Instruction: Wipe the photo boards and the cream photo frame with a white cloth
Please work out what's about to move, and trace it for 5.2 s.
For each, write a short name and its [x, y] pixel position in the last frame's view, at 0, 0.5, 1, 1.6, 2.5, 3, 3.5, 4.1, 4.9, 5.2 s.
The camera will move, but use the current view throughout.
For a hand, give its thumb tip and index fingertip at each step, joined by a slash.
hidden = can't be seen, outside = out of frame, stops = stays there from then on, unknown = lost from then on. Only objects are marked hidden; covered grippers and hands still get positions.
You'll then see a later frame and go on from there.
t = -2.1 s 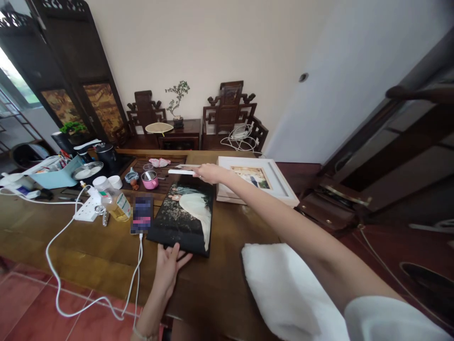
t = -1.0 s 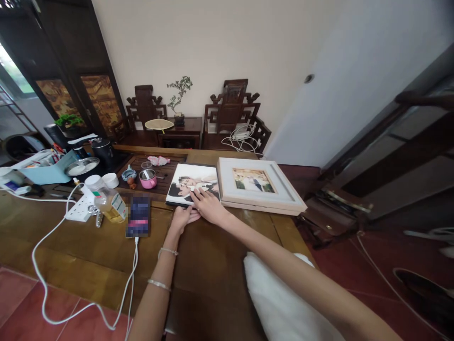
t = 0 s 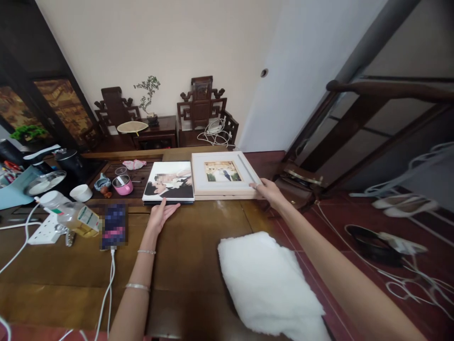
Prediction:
cream photo frame with golden-toned wedding photo: [223, 171] [222, 174] [223, 169] [243, 169] [175, 255] [187, 249] [199, 244] [203, 243] [206, 247] [203, 246]
white cloth: [268, 284] [268, 284] [268, 284] [268, 284] [269, 272] [261, 245] [245, 231] [239, 204] [232, 207] [245, 255]
left hand: [166, 198]/[173, 203] [166, 197]/[173, 201] [165, 197]/[172, 201] [160, 199]/[168, 202] [141, 268]/[142, 263] unknown
right hand: [252, 184]/[253, 183] [254, 184]/[255, 185] [250, 173]/[253, 175] [289, 187]/[285, 185] [257, 317]/[250, 275] [280, 280]/[285, 264] [257, 267]/[233, 252] [248, 238]/[227, 227] [233, 230]/[217, 219] [256, 298]/[227, 282]

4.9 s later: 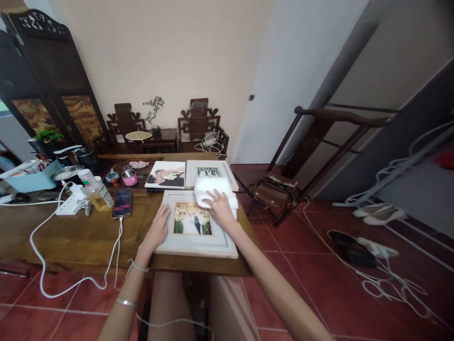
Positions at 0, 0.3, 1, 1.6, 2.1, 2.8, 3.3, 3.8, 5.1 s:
white cloth: [215, 194] [221, 225] [217, 208] [216, 199] [221, 237] [219, 217] [219, 203] [222, 232] [218, 204]
right hand: [214, 209]/[203, 201] [225, 248]/[205, 240] [212, 227]/[202, 217] [214, 213]/[203, 202] [226, 262]/[205, 250] [221, 238]/[202, 230] [215, 219]/[203, 207] [223, 257]/[201, 247] [218, 222]/[202, 212]

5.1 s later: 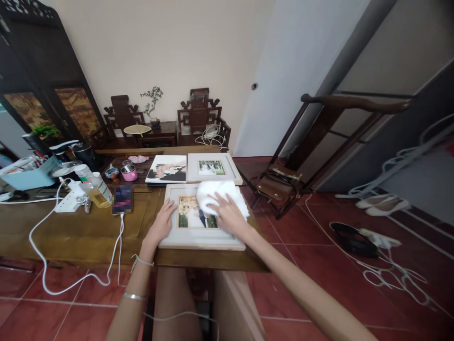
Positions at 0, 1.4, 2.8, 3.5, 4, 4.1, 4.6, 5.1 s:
white cloth: [221, 199] [225, 222] [222, 199] [220, 224] [222, 215] [223, 227] [220, 190] [223, 235]
right hand: [221, 217]/[205, 207] [226, 245]/[205, 237] [221, 215]/[207, 206] [228, 249]/[204, 239] [217, 227]/[201, 219] [224, 250]/[202, 240] [216, 206]/[205, 196] [231, 263]/[204, 253]

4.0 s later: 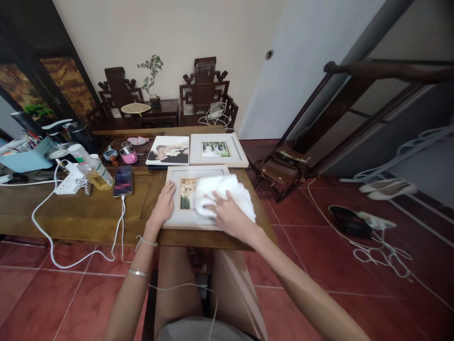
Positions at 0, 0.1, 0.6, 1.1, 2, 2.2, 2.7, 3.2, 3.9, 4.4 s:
white cloth: [224, 197] [225, 210] [222, 173] [225, 217] [240, 166] [225, 175] [224, 218] [222, 181] [221, 173] [223, 221]
right hand: [218, 209]/[203, 201] [225, 231]/[203, 222] [218, 188]/[207, 179] [231, 243]/[205, 234] [245, 188]/[222, 183] [225, 190]/[211, 186] [230, 242]/[205, 234] [218, 195]/[204, 189] [215, 187]/[204, 178] [227, 245]/[201, 240]

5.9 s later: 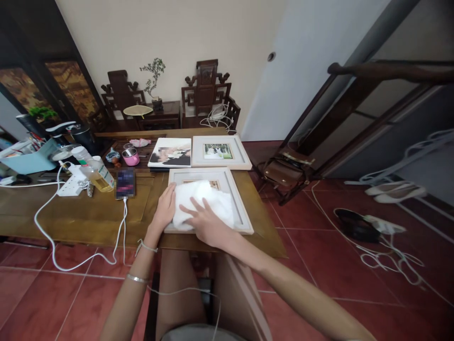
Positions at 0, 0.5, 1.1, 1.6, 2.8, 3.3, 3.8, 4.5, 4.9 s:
cream photo frame with golden-toned wedding photo: [206, 183] [204, 198] [203, 198] [202, 186] [215, 205] [199, 202] [203, 198] stops
white cloth: [203, 205] [237, 189] [244, 212] [213, 210] [201, 187] [216, 183] [218, 175] [234, 175] [245, 213]
left hand: [175, 193]/[178, 184] [174, 203]/[184, 192] [174, 202]/[182, 189] [174, 201]/[182, 189] [177, 193]/[178, 181] [177, 201]/[185, 191] [174, 204]/[186, 193] [173, 204]/[188, 195] [174, 203]/[185, 191]
right hand: [200, 227]/[183, 223] [240, 206]/[222, 199] [243, 233]/[223, 226] [207, 231]/[194, 227] [188, 204]/[180, 200] [207, 200]/[195, 192] [209, 186]/[201, 183] [231, 190]/[219, 184] [248, 236]/[227, 227]

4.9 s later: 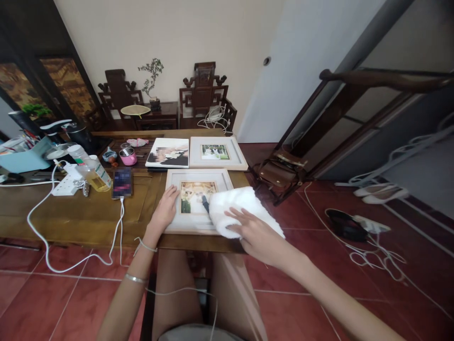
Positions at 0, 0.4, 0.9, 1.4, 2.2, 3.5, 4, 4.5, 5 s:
white cloth: [241, 212] [228, 173] [243, 223] [230, 175] [230, 176] [229, 195] [208, 216] [243, 216] [242, 213]
right hand: [245, 235]/[223, 227] [222, 187]/[213, 180] [244, 250]/[222, 238] [223, 190]/[213, 183] [220, 189]/[212, 180] [220, 213]/[209, 207] [196, 238]/[185, 233] [239, 241]/[221, 232] [244, 240]/[223, 232]

